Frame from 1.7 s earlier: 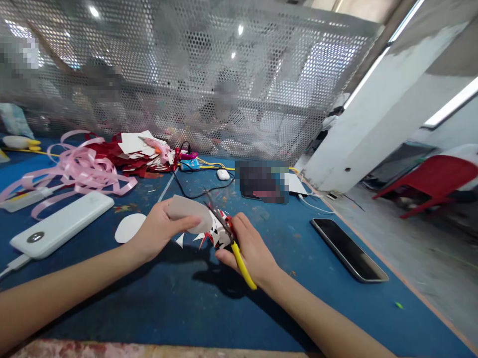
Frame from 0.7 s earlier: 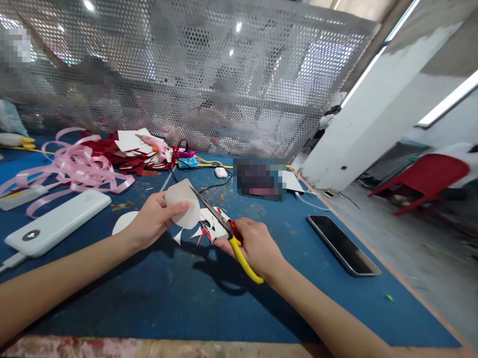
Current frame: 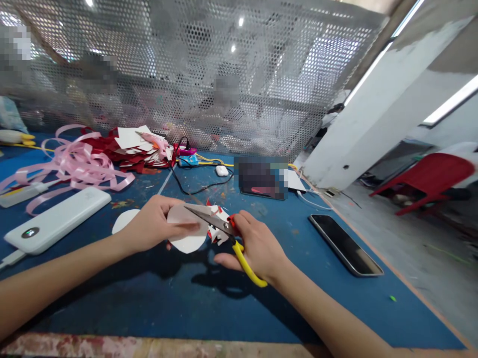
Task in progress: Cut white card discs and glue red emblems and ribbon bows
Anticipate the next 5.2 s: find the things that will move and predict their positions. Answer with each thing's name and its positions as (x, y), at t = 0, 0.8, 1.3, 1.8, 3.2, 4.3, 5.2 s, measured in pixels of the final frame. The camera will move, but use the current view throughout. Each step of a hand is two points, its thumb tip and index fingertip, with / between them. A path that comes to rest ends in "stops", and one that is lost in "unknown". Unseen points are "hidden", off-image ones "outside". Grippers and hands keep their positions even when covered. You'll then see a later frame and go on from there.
white card disc: (187, 229) (197, 226) (191, 214) (190, 214) (196, 221) (181, 210) (194, 219)
left hand: (199, 226)/(202, 222) (201, 220)/(200, 218) (194, 209)/(190, 207) (195, 210)/(189, 209) (199, 216)/(187, 212) (188, 209)/(186, 205) (198, 216)/(175, 206)
right hand: (210, 258)/(231, 234) (213, 254)/(231, 240) (208, 253)/(224, 234) (213, 257)/(230, 235) (208, 256)/(225, 228) (212, 244)/(236, 234) (208, 254)/(224, 225)

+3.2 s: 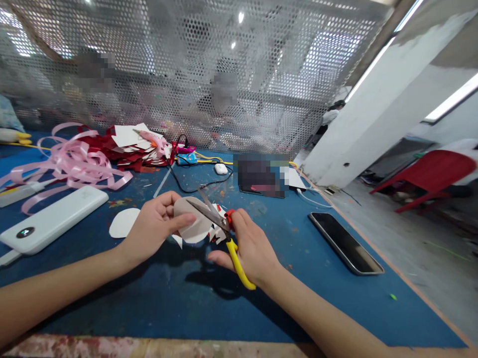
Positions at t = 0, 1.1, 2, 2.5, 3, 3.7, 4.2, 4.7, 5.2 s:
yellow-handled scissors: (228, 234) (229, 233) (227, 231) (228, 234) (229, 232) (244, 207) (227, 221) (227, 225) (230, 221)
white card disc: (193, 220) (178, 209) (191, 218) (190, 217) (186, 217) (187, 209) (192, 217) (194, 221) (187, 211)
left hand: (196, 216)/(184, 211) (184, 207)/(183, 204) (195, 215)/(171, 204) (192, 214)/(167, 205) (189, 215)/(170, 201) (187, 210)/(183, 198) (192, 217)/(180, 216) (194, 220)/(186, 218) (188, 210)/(185, 206)
right hand: (206, 255)/(224, 227) (210, 244)/(234, 233) (206, 253)/(222, 224) (205, 257)/(224, 229) (211, 246)/(236, 234) (229, 209)/(240, 205) (213, 228)/(227, 217) (211, 236)/(229, 223) (213, 230)/(232, 223)

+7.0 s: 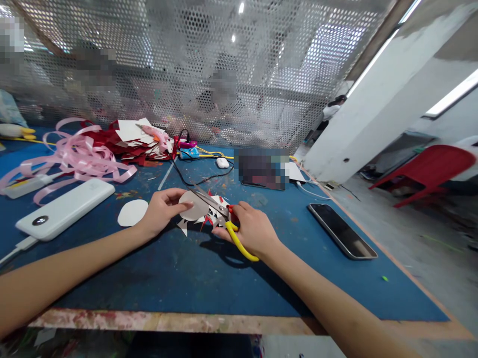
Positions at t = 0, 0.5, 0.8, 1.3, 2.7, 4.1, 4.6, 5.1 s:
yellow-handled scissors: (227, 219) (227, 219) (233, 209) (229, 215) (234, 209) (226, 219) (227, 216) (227, 213)
right hand: (212, 228)/(232, 219) (213, 226)/(233, 221) (217, 217)/(234, 214) (213, 224)/(229, 210) (216, 217)/(231, 207) (213, 225)/(232, 216) (216, 218)/(235, 218) (217, 217)/(229, 204)

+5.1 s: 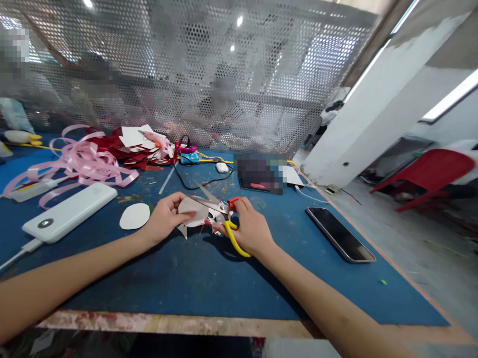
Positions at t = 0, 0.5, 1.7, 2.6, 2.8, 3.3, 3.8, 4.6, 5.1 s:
yellow-handled scissors: (226, 217) (226, 220) (232, 213) (305, 206) (316, 204) (327, 214) (340, 245) (268, 201) (267, 200)
white card disc: (193, 211) (194, 213) (193, 210) (267, 200) (274, 197) (289, 209) (300, 238) (241, 207) (247, 204)
pile of white and red card scraps: (214, 218) (214, 218) (214, 218) (274, 257) outside hidden hidden hidden hidden
left hand: (198, 212)/(191, 206) (198, 213)/(185, 212) (197, 215)/(196, 203) (287, 274)/(277, 235) outside (213, 236)/(201, 210) outside outside/(306, 282) (203, 231)/(203, 218)
right hand: (216, 220)/(228, 207) (213, 227)/(225, 216) (218, 217)/(235, 225) (277, 207)/(294, 207) (287, 208)/(308, 209) (302, 216)/(318, 219) (319, 246)/(351, 254) (252, 211)/(263, 209) (254, 208)/(267, 209)

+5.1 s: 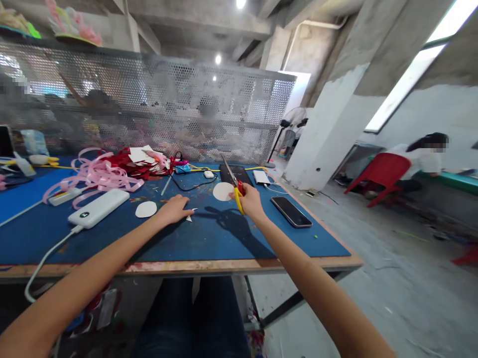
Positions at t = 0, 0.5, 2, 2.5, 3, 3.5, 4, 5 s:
yellow-handled scissors: (236, 187) (256, 189) (219, 188) (224, 188) (225, 188) (226, 191) (228, 193) (223, 194)
white card disc: (224, 191) (241, 193) (205, 193) (211, 190) (212, 190) (200, 181) (210, 195) (197, 184)
left hand: (197, 213)/(197, 207) (248, 246)/(247, 247) (206, 186)/(201, 184) (207, 189)/(206, 190) (207, 190)/(207, 190) (200, 184)/(198, 183) (203, 197)/(206, 199) (199, 185)/(191, 184)
right hand: (228, 192)/(237, 193) (243, 192)/(253, 194) (210, 194)/(214, 192) (213, 192)/(220, 191) (214, 190)/(221, 191) (215, 195)/(225, 195) (216, 195)/(223, 191) (214, 195)/(222, 197)

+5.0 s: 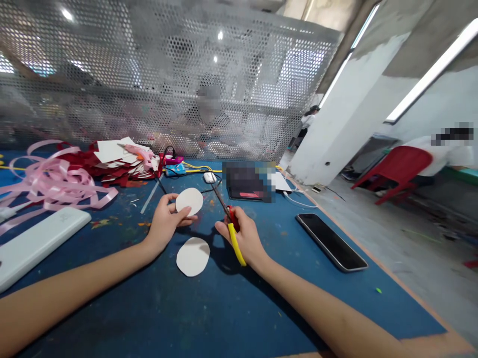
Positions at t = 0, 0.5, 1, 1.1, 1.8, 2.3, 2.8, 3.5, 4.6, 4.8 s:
yellow-handled scissors: (229, 220) (224, 221) (225, 224) (225, 224) (223, 225) (222, 228) (230, 219) (224, 228) (232, 218) (228, 219)
white card disc: (189, 202) (190, 202) (192, 204) (192, 203) (181, 200) (192, 218) (183, 202) (192, 223) (189, 209) (192, 213)
left hand: (191, 205)/(180, 200) (184, 201)/(177, 202) (187, 203)/(178, 204) (187, 202)/(178, 203) (178, 194)/(174, 193) (187, 213)/(185, 215) (189, 209)/(180, 199) (194, 218)/(192, 221) (190, 210)/(192, 210) (193, 214)/(194, 216)
right hand: (215, 222)/(228, 223) (210, 224)/(227, 224) (212, 226)/(228, 230) (212, 227)/(229, 233) (212, 228)/(231, 236) (209, 236)/(225, 226) (214, 227)/(229, 220) (209, 238)/(226, 223) (213, 227)/(232, 220) (212, 230)/(229, 216)

